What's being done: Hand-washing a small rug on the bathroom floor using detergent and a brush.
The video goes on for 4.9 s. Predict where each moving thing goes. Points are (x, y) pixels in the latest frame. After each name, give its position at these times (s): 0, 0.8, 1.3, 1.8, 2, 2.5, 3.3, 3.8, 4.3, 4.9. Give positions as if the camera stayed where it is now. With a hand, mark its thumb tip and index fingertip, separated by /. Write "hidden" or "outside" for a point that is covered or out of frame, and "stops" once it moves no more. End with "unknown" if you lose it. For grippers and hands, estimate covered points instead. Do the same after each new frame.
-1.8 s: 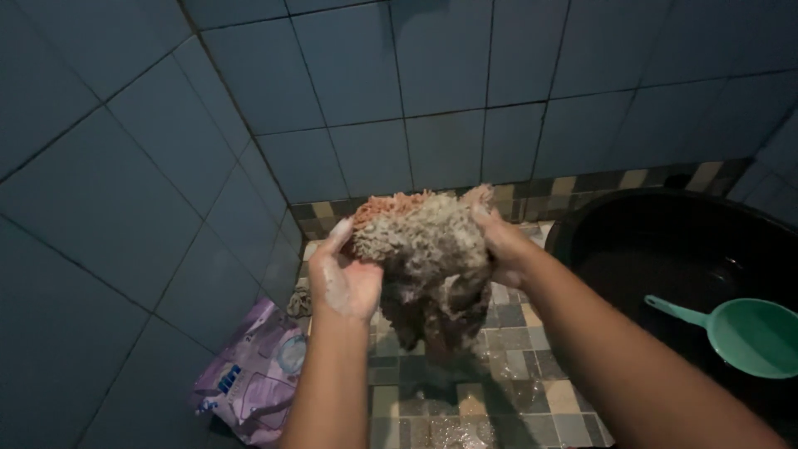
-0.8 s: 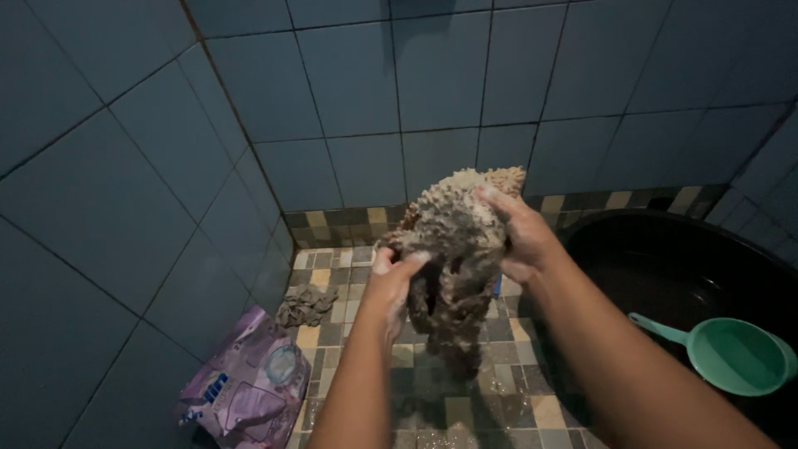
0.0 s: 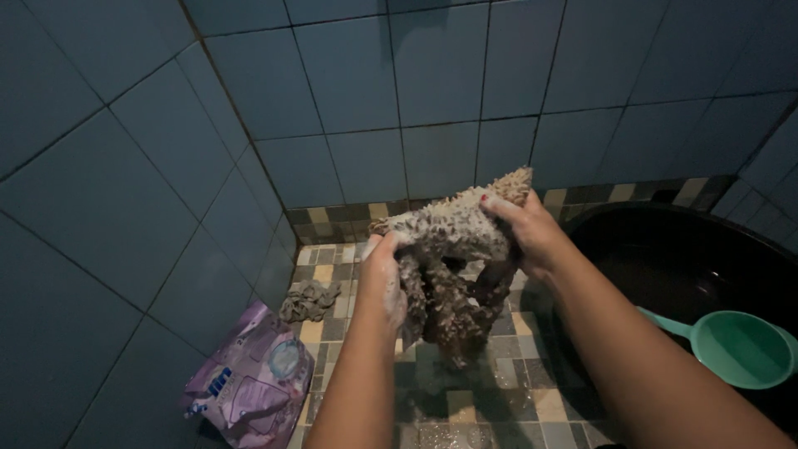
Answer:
shaggy striped small rug: (454, 262) (434, 289) (422, 292) (444, 296) (424, 294) (434, 282) (432, 292) (429, 319) (430, 295) (432, 276)
left hand: (403, 236)/(398, 240) (379, 224)/(388, 238) (370, 231)/(397, 243) (399, 250)/(423, 257) (371, 238)/(395, 243) (368, 231)/(394, 236) (387, 232)/(410, 242) (381, 245)/(408, 256) (367, 240)/(385, 251) (381, 242)/(389, 255)
right hand: (483, 200)/(499, 192) (431, 227)/(437, 228) (424, 278)/(432, 249) (432, 251)/(447, 245) (422, 269)/(429, 253) (451, 231)/(448, 217) (434, 242)/(431, 228) (413, 268)/(419, 251) (443, 217)/(442, 218) (471, 187)/(461, 190)

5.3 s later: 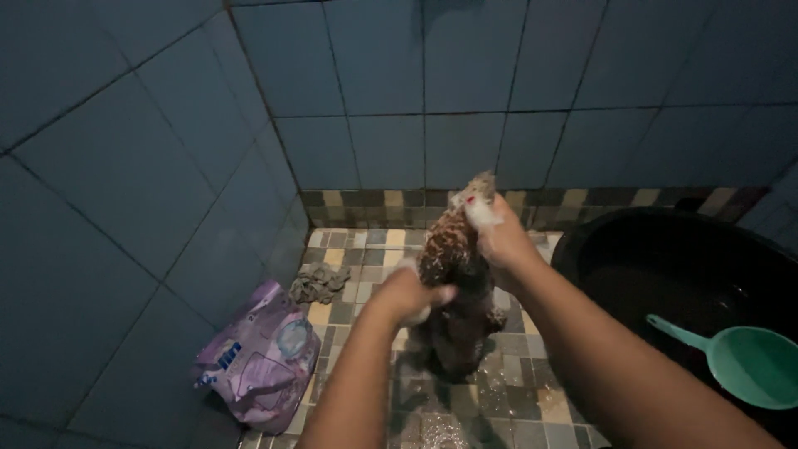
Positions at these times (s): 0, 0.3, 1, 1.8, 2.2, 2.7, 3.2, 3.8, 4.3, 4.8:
shaggy striped small rug: (456, 272) (454, 256) (461, 281) (456, 280) (436, 286) (443, 280) (467, 295) (462, 411) (444, 420) (455, 401)
blue scrub brush: (511, 272) (511, 272) (511, 272) (511, 272) (511, 272) (511, 272) (511, 272) (511, 272) (511, 272) (454, 267)
left hand: (459, 289)/(442, 263) (432, 268)/(415, 241) (439, 237)/(444, 216) (432, 220)/(427, 212) (389, 208)/(392, 211) (387, 214)/(386, 219) (426, 308)/(424, 263) (410, 327)/(396, 311) (398, 406)/(396, 400) (414, 415)/(410, 413)
right hand: (469, 199)/(462, 195) (491, 176)/(472, 179) (521, 199)/(521, 219) (513, 209)/(519, 235) (469, 264)/(467, 272) (469, 218)/(464, 212) (451, 221)/(432, 221) (503, 293)/(496, 283) (525, 374)/(523, 359) (541, 336)/(549, 317)

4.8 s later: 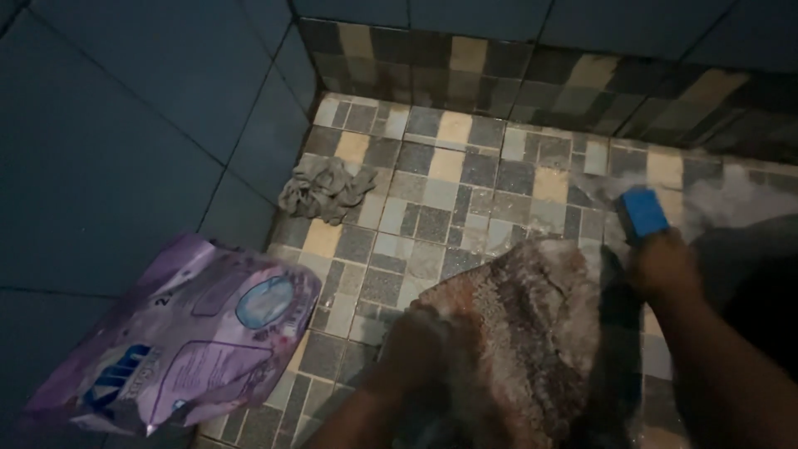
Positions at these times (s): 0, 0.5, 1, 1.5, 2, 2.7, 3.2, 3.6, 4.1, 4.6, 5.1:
shaggy striped small rug: (505, 343) (479, 351) (501, 329) (479, 344) (486, 335) (478, 338) (482, 336) (477, 330) (495, 331) (487, 337) (495, 333)
blue scrub brush: (643, 217) (538, 295) (494, 343) (535, 273) (567, 236) (554, 250) (512, 243) (507, 246) (471, 379) (525, 334) (572, 263)
left hand: (446, 344)/(441, 337) (428, 350)/(433, 309) (423, 358)/(410, 316) (428, 366)/(410, 315) (411, 338)/(401, 307) (414, 374)/(405, 316) (421, 369)/(413, 318) (416, 372)/(403, 319) (406, 343)/(398, 305) (401, 339)/(396, 306) (401, 351)/(399, 301)
right hand: (629, 264)/(650, 242) (522, 308)/(529, 310) (494, 283)/(520, 278) (503, 288)/(519, 282) (535, 263)/(546, 233) (522, 242)/(550, 254) (481, 274)/(474, 249) (495, 260)/(531, 265) (488, 368)/(486, 339) (559, 346)/(538, 317) (557, 289)/(538, 259)

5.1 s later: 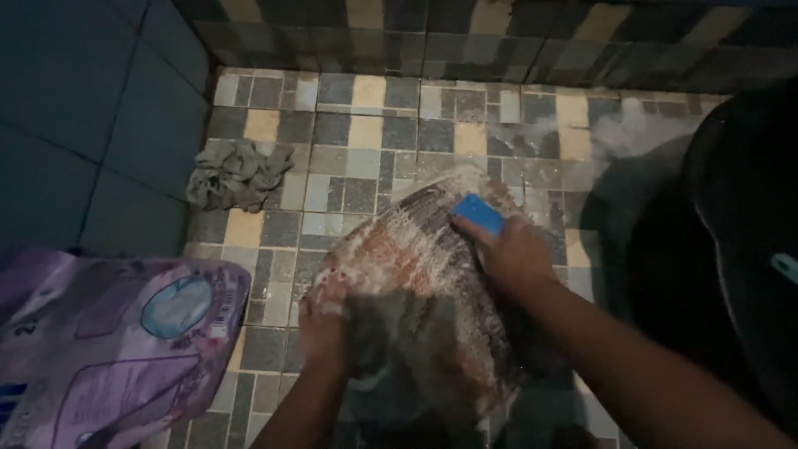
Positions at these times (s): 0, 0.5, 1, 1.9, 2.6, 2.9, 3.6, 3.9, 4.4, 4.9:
shaggy striped small rug: (430, 299) (429, 288) (424, 287) (449, 290) (449, 304) (449, 304) (449, 304) (449, 304) (449, 304) (429, 285)
blue scrub brush: (478, 217) (483, 200) (433, 213) (542, 172) (582, 194) stops
left hand: (349, 334)/(340, 285) (357, 315)/(342, 280) (366, 323)/(350, 287) (381, 317)/(368, 292) (399, 243)/(413, 235) (406, 224)/(435, 221) (417, 172)/(453, 169) (445, 197)/(465, 195) (414, 224)/(413, 226) (351, 284)/(333, 285)
right hand: (485, 247)/(466, 221) (468, 213)/(505, 228) (433, 245)/(466, 236) (523, 216)/(535, 158) (655, 147)/(647, 139) (741, 185)/(716, 182) (713, 288)/(696, 276) (590, 144)/(586, 178) (459, 208)/(446, 205) (474, 267)/(471, 247)

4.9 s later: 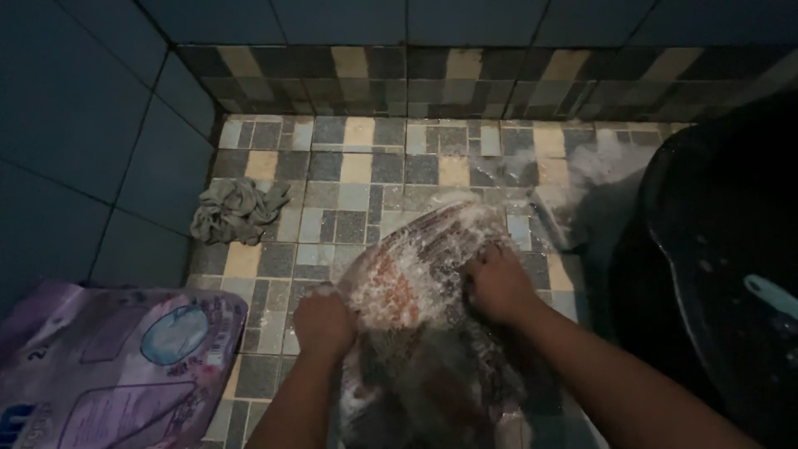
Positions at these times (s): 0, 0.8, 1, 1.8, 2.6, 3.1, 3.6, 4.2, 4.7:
shaggy striped small rug: (426, 312) (421, 332) (417, 340) outside outside outside hidden hidden outside
left hand: (354, 312)/(336, 313) (332, 267)/(342, 241) (336, 207)/(326, 181) (321, 98)/(369, 130) (350, 75)/(391, 116) (414, 105)/(454, 142) outside/(658, 39) (405, 127)/(426, 94) (401, 136)/(373, 74)
right hand: (473, 293)/(468, 274) (472, 260)/(458, 203) (477, 221)/(462, 168) (381, 216)/(388, 226) (408, 145)/(428, 180) (455, 109)/(467, 148) outside/(464, 105) (480, 155)/(470, 101) (534, 72)/(534, 20)

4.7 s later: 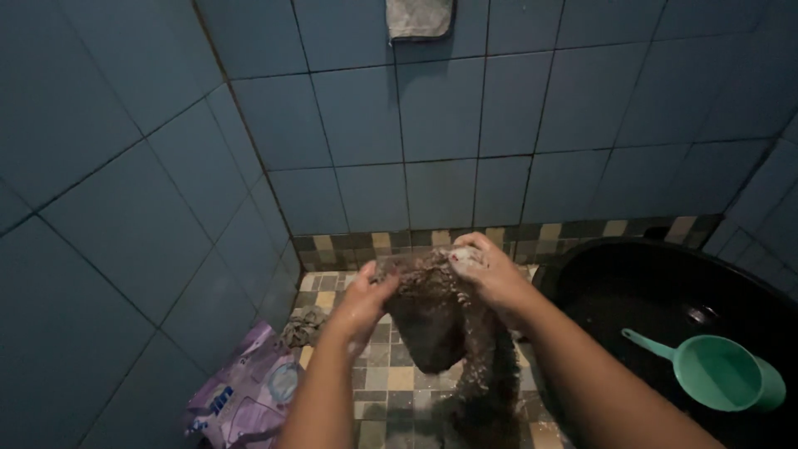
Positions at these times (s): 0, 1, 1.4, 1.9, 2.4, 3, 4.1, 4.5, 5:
shaggy striped small rug: (449, 318) (442, 382) (442, 343) (444, 331) (456, 370) (455, 369) (479, 376) (472, 369) (460, 411)
left hand: (413, 286)/(402, 268) (399, 273)/(421, 279) (395, 245)/(440, 266) (391, 245)/(392, 242) (412, 267)/(425, 269) (414, 255)/(432, 259) (444, 270)/(467, 285) (403, 242)/(436, 255) (473, 281)/(472, 296)
right hand: (458, 264)/(457, 247) (408, 310)/(412, 305) (446, 244)/(451, 261) (448, 253)/(445, 257) (424, 254)/(425, 285) (435, 267)/(444, 289) (470, 276)/(481, 302) (462, 322)/(467, 299) (452, 344)/(457, 314)

